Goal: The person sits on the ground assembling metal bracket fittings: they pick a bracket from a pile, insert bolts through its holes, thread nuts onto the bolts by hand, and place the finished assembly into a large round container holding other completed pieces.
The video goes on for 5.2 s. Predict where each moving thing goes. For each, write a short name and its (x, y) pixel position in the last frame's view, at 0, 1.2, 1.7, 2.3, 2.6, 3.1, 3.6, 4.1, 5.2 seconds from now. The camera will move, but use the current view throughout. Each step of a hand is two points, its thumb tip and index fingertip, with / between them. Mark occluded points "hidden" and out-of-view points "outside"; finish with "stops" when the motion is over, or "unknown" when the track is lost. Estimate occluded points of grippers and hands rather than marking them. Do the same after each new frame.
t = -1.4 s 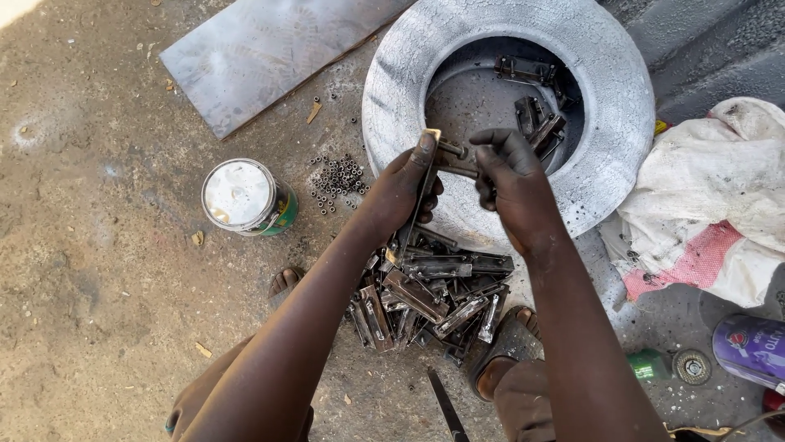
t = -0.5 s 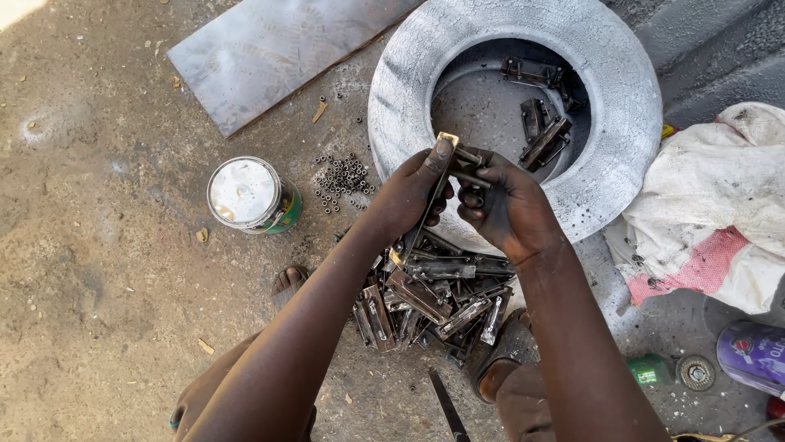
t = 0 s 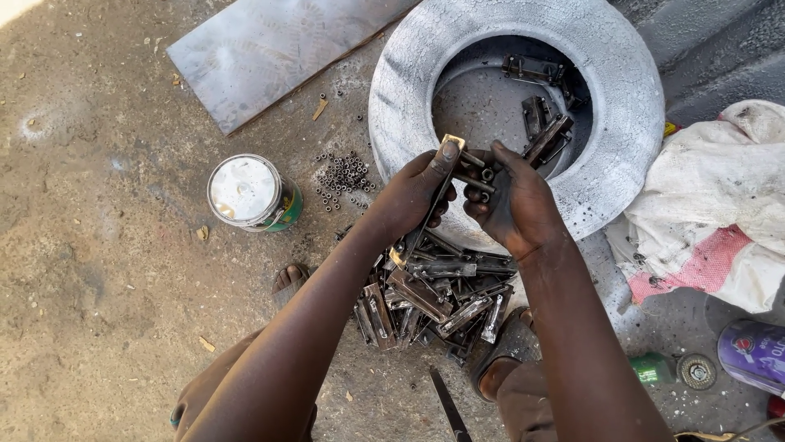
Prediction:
metal bracket with bolts: (428, 200) (358, 243) (358, 243) (358, 243) (358, 243) (358, 243) (358, 243) (358, 243) hidden
metal bracket with bolts: (547, 140) (547, 140) (547, 140) (547, 140) (547, 140) (543, 154) (540, 143) (512, 128) (369, 186)
left hand: (453, 143)/(460, 170) (450, 206)/(426, 199) (459, 224)/(442, 214) (469, 216)/(454, 213) (448, 220)/(429, 205) (429, 237)/(427, 217) (430, 233)/(430, 214) (480, 177)/(454, 187) (367, 128)/(371, 161)
right hand: (493, 150)/(470, 152) (449, 205)/(439, 218) (374, 206)/(378, 209) (432, 200)/(428, 200) (506, 157)/(501, 156) (543, 165)/(544, 165) (529, 152)/(536, 161) (517, 120)/(528, 129) (444, 225)/(444, 198)

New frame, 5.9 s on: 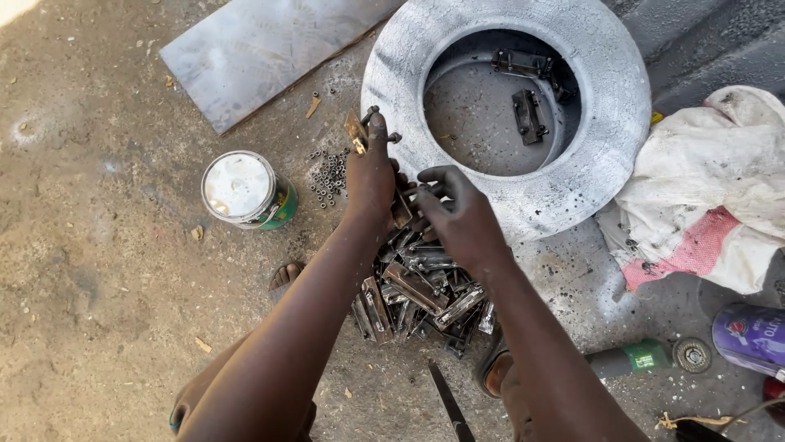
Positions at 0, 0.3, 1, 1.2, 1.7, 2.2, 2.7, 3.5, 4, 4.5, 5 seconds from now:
metal bracket with bolts: (379, 168) (374, 151) (378, 147) (382, 147) (380, 145) (378, 142) (378, 142) (387, 144) stops
left hand: (378, 115)/(390, 151) (369, 100)/(381, 134) (382, 98)/(384, 129) (387, 99)/(386, 132) (385, 96)/(384, 126) (383, 96)/(381, 125) (387, 99)/(381, 126) (393, 104)/(386, 126) (397, 108)/(386, 132) stops
right hand: (422, 197)/(423, 184) (422, 188)/(425, 173) (425, 193)/(417, 172) (424, 191)/(419, 182) (417, 181)/(424, 173) (425, 190)/(412, 189) (410, 184)/(421, 163) (413, 174)/(433, 171) (420, 186)/(426, 188) (419, 180)/(431, 191) (424, 189)/(426, 190)

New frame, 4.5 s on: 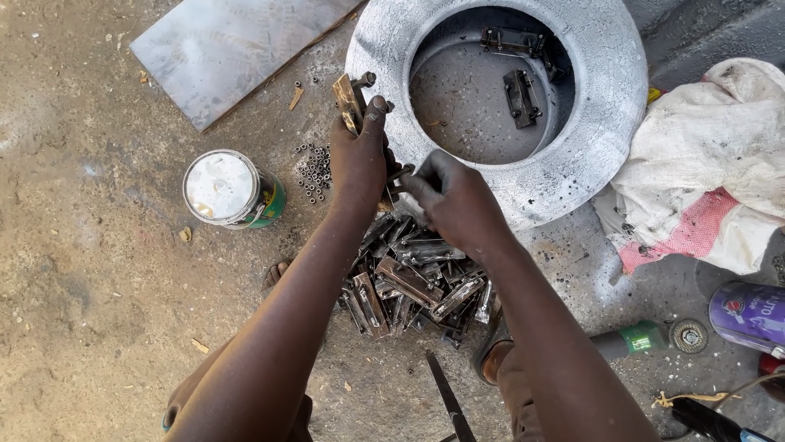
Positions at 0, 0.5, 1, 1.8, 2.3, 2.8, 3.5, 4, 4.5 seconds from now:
metal bracket with bolts: (369, 139) (371, 142) (382, 140) stops
left hand: (378, 99)/(370, 123) (380, 100)/(371, 124) (381, 94)/(394, 115) (373, 101)/(388, 118) (384, 106)/(398, 121) stops
right hand: (404, 179)/(417, 189) (410, 189)/(412, 189) (438, 142)/(426, 168) (436, 159)/(418, 159) (429, 174)/(423, 158) (431, 158)/(425, 176) (434, 156)/(427, 165) (425, 171)/(426, 164) (433, 161)/(428, 176)

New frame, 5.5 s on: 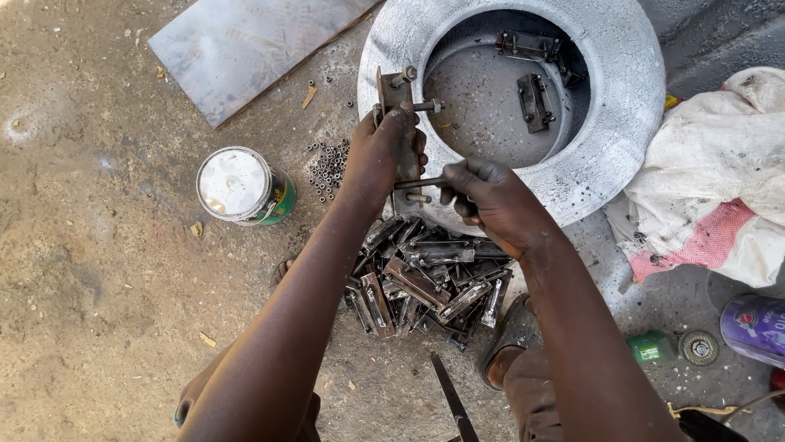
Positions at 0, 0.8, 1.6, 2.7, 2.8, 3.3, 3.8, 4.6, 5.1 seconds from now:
metal bracket with bolts: (401, 142) (401, 140) (425, 156) stops
left hand: (405, 104)/(416, 119) (406, 103)/(417, 118) (444, 141)/(448, 148) (445, 139)/(451, 148) stops
right hand: (447, 170)/(444, 183) (449, 175)/(449, 163) (487, 136)/(474, 137) (482, 149)/(484, 141) (491, 148)/(490, 129) (479, 153)/(475, 131) (497, 140)/(490, 130) (489, 135)/(476, 137) (477, 148)/(476, 135)

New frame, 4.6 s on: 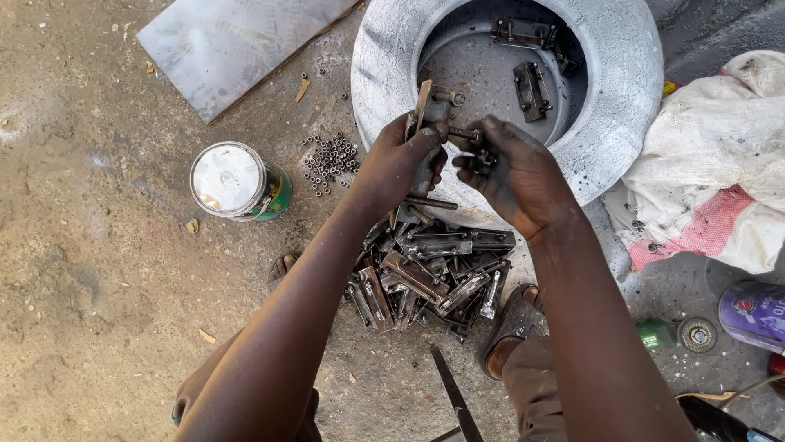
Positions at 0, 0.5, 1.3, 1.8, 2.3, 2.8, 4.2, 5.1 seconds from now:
metal bracket with bolts: (418, 145) (416, 145) (440, 141) (441, 143) (434, 136) (436, 137) stops
left hand: (440, 130)/(443, 139) (438, 124)/(442, 134) (453, 158)/(439, 154) (447, 163)/(434, 156) (441, 155)/(431, 148) (443, 156)/(432, 148) (454, 166)/(434, 159) (444, 164)/(427, 155)
right hand: (485, 123)/(472, 126) (473, 137)/(471, 124) (514, 98)/(489, 135) (470, 127)/(474, 144) (482, 133)/(480, 110) (476, 123)/(477, 135) (475, 124)/(477, 125) (467, 131)/(472, 136)

